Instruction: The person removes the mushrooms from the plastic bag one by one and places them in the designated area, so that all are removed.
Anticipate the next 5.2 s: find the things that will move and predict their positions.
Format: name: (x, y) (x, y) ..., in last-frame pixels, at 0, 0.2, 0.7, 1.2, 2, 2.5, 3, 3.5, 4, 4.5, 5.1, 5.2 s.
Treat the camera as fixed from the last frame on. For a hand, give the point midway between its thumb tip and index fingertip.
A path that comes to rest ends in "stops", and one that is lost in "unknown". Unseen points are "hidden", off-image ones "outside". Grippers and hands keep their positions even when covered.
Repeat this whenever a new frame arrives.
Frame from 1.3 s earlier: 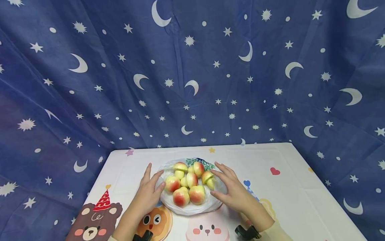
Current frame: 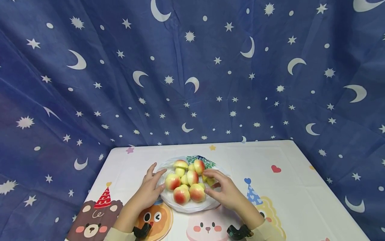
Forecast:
right hand: (202, 182) (202, 183) (201, 186) (200, 187) (199, 188) (197, 189) stops

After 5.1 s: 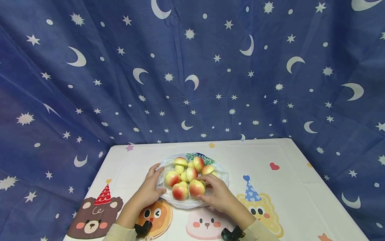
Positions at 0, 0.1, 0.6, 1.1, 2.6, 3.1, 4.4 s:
yellow and red toy mushroom: (197, 188) (197, 188) (198, 186) (199, 183) (218, 167) (227, 162) (232, 163)
right hand: (196, 188) (196, 188) (197, 186) (198, 184) (218, 167) (227, 163) (232, 162)

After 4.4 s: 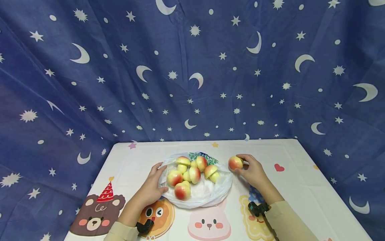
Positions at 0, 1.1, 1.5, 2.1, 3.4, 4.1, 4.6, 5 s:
right hand: (236, 163) (235, 162) (238, 161) (241, 158) (225, 162) (217, 165) (215, 166) (214, 168)

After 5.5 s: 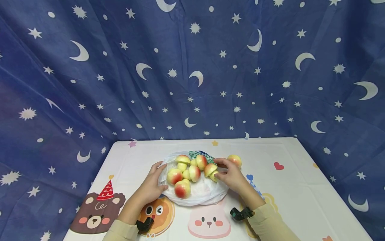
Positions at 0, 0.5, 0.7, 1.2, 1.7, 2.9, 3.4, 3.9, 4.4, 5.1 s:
yellow and red toy mushroom: (211, 171) (211, 172) (211, 172) (211, 172) (211, 172) (214, 167) (218, 164) (225, 161) (233, 158) (244, 155)
right hand: (213, 168) (212, 169) (212, 170) (212, 170) (212, 171) (216, 166) (220, 163) (226, 160) (234, 157) (245, 153)

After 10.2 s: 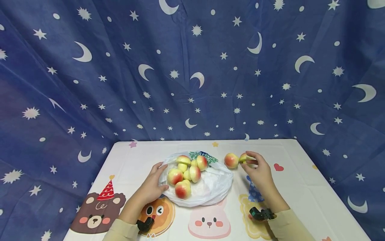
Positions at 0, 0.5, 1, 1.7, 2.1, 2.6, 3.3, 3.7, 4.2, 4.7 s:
right hand: (244, 158) (231, 162) (224, 163) (216, 163) (211, 162) (206, 162) (201, 161) stops

